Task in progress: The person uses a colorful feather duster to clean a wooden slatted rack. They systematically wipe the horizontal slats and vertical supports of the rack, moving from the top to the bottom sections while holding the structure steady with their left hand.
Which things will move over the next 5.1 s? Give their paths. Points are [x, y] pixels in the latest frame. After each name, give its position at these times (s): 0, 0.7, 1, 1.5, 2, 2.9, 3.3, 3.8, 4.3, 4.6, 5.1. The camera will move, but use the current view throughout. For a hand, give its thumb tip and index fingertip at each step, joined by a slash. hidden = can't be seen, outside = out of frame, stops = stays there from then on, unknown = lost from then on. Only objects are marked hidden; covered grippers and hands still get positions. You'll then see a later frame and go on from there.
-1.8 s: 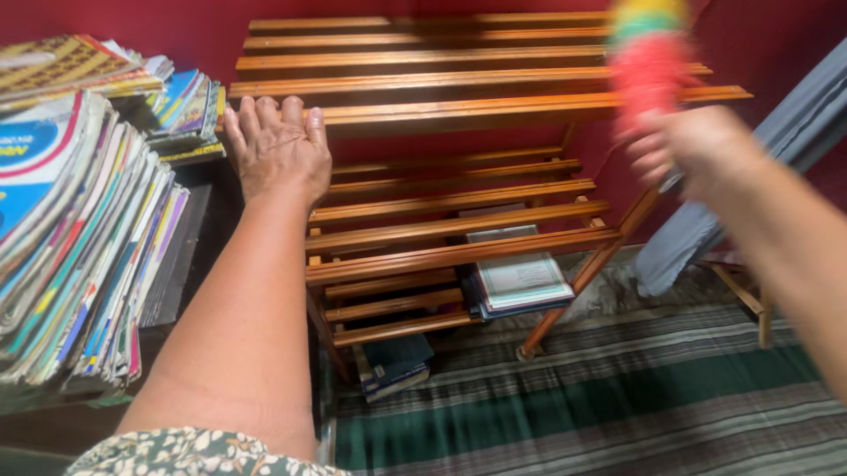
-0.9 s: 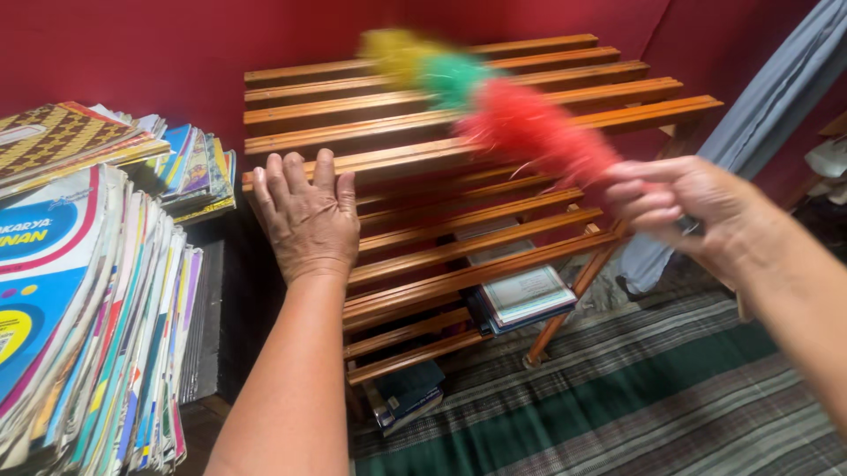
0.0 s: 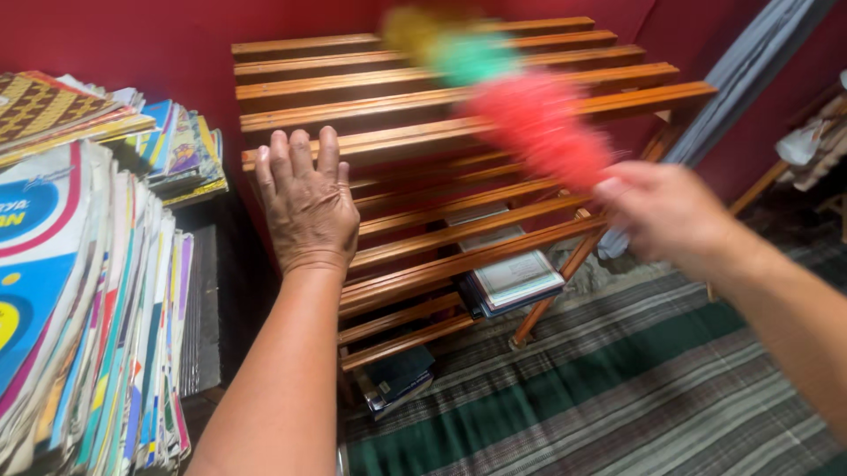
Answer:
red, green and yellow feather duster: [513, 108] [386, 152] [540, 316] [465, 184] [474, 177] [626, 136] [534, 149] [496, 167] [449, 187] [573, 133] [578, 136]
left hand: [345, 162]/[326, 125] [339, 170]/[320, 143] [345, 169]/[322, 137] [348, 171]/[327, 137] [346, 170]/[326, 132] [348, 138]/[322, 145] [347, 139]/[314, 125] [345, 147]/[307, 129] [347, 146]/[311, 130] [350, 144]/[318, 127] [354, 146]/[325, 127]
right hand: [610, 191]/[593, 196] [540, 240]/[528, 252] [642, 331]/[641, 347] [534, 248]/[526, 270] [531, 221]/[512, 237] [614, 150]/[618, 152] [615, 157]/[607, 163] [610, 179]/[613, 188] [572, 207]/[571, 228] [580, 154]/[581, 156] [566, 160]/[590, 165]

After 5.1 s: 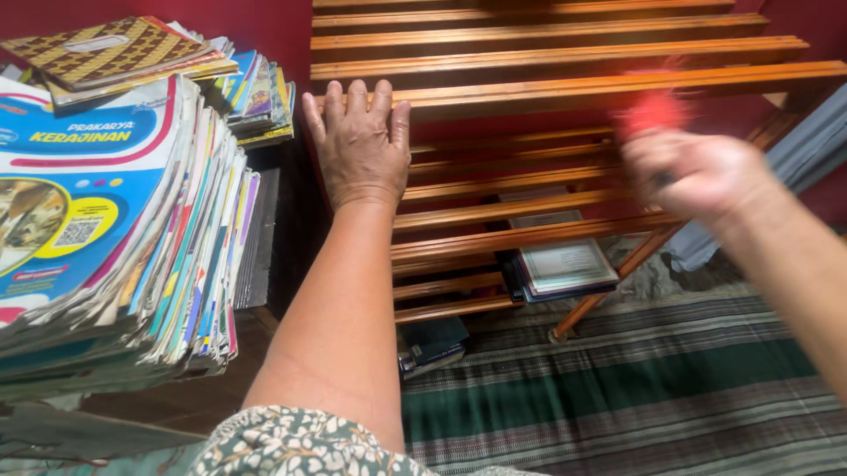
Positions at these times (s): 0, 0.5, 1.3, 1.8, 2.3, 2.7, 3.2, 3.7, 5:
red, green and yellow feather duster: [652, 112] [663, 119] [534, 153] [466, 254] [443, 279] [624, 223] [659, 240] [622, 239] [445, 267]
left hand: [407, 100]/[384, 80] [405, 106]/[383, 82] [377, 170]/[375, 80] [379, 184]/[373, 91] [365, 189]/[370, 92] [369, 184]/[375, 94] [366, 182]/[376, 95] [365, 166]/[374, 98] [370, 138]/[373, 123]
right hand: [634, 139]/[660, 147] [664, 148]/[692, 156] [656, 199]/[651, 220] [562, 292]/[571, 315] [541, 306]/[549, 329] [630, 280]/[627, 298] [634, 293]/[630, 313] [617, 299]/[613, 317] [529, 316]/[531, 327]

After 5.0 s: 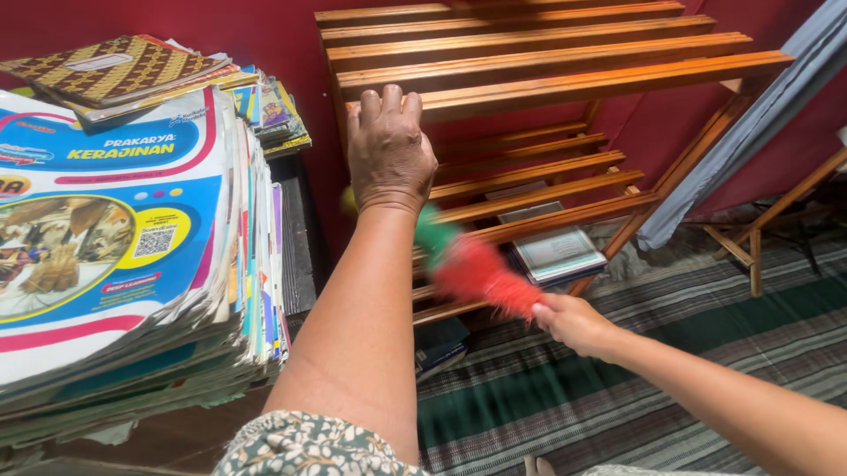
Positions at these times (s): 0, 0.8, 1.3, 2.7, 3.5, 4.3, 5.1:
red, green and yellow feather duster: [459, 260] [593, 202] [574, 139] [496, 146] [623, 114] hidden [678, 25]
left hand: [410, 128]/[413, 112] [424, 94]/[416, 100] [431, 81]/[417, 86] [418, 83]/[409, 83] [429, 91]/[409, 83] stops
right hand: [547, 298]/[548, 309] [626, 247]/[627, 256] [624, 181]/[633, 185] [600, 156]/[613, 173] [643, 136]/[647, 147] [722, 123]/[708, 132] [696, 89]/[684, 84]

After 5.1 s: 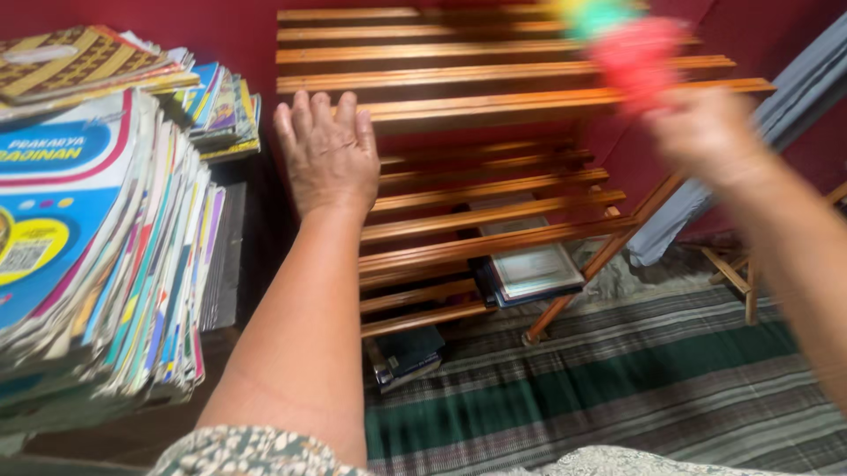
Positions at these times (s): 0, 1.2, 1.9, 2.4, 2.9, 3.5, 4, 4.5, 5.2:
red, green and yellow feather duster: [633, 50] [539, 60] [455, 106] [362, 91] [468, 61] [404, 78] [558, 79] [703, 83] [531, 67]
left hand: [364, 109]/[346, 98] [368, 146]/[333, 88] [372, 199]/[338, 102] [352, 190]/[334, 111] [343, 127]/[349, 129] [344, 129]/[347, 124] [349, 122]/[352, 140] [352, 121]/[350, 119] [470, 105]/[444, 94]
right hand: [649, 119]/[641, 112] [628, 168]/[594, 128] [597, 169]/[576, 133] [506, 157]/[489, 130] [536, 151]/[529, 129] [504, 179]/[494, 148] [578, 165]/[586, 135] [723, 98]/[703, 101] [616, 162]/[604, 137]

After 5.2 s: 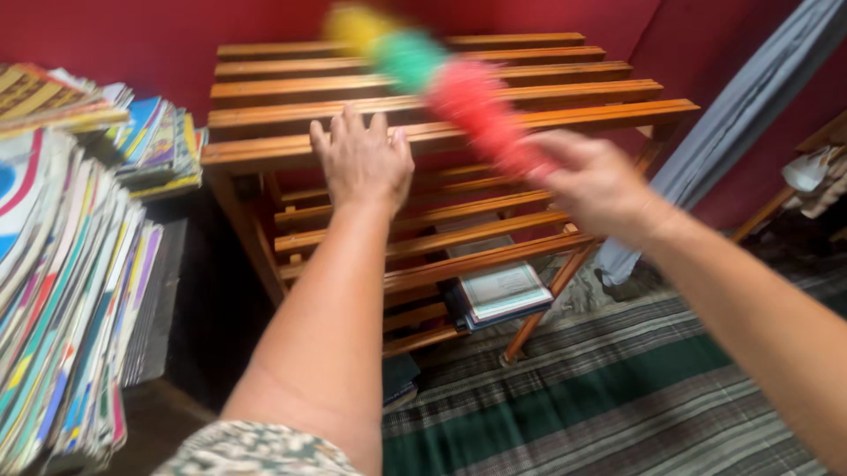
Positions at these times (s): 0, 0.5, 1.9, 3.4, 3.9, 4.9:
red, green and yellow feather duster: [454, 90] [539, 78] [111, 100] [234, 295] [192, 212] [248, 231]
left hand: [400, 128]/[376, 118] [401, 127]/[378, 131] [234, 171]/[264, 189] [251, 306]/[268, 323] [226, 307]/[238, 305] [228, 258]/[222, 257]
right hand: [542, 179]/[531, 155] [575, 153]/[568, 129] [288, 244]/[292, 183] [385, 272]/[381, 272] [417, 230]/[412, 220] [462, 187]/[454, 102]

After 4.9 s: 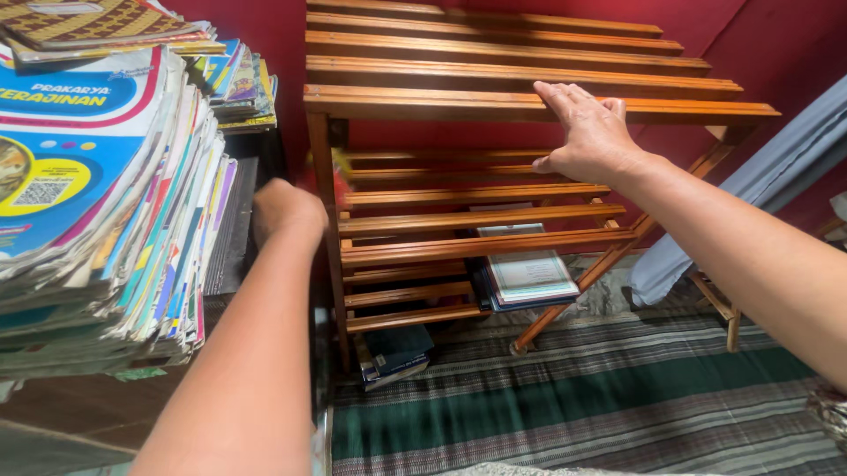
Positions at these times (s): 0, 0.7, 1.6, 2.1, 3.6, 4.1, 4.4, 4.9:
red, green and yellow feather duster: [322, 181] [321, 207] [294, 163] [322, 267] [296, 177] [285, 141] [275, 162] [286, 49]
left hand: [301, 203]/[294, 202] [286, 222]/[301, 216] [304, 241]/[308, 221] [328, 301]/[320, 304] [293, 229]/[307, 234] [301, 243]/[308, 231] [293, 252]/[297, 237] [344, 161]/[350, 156]

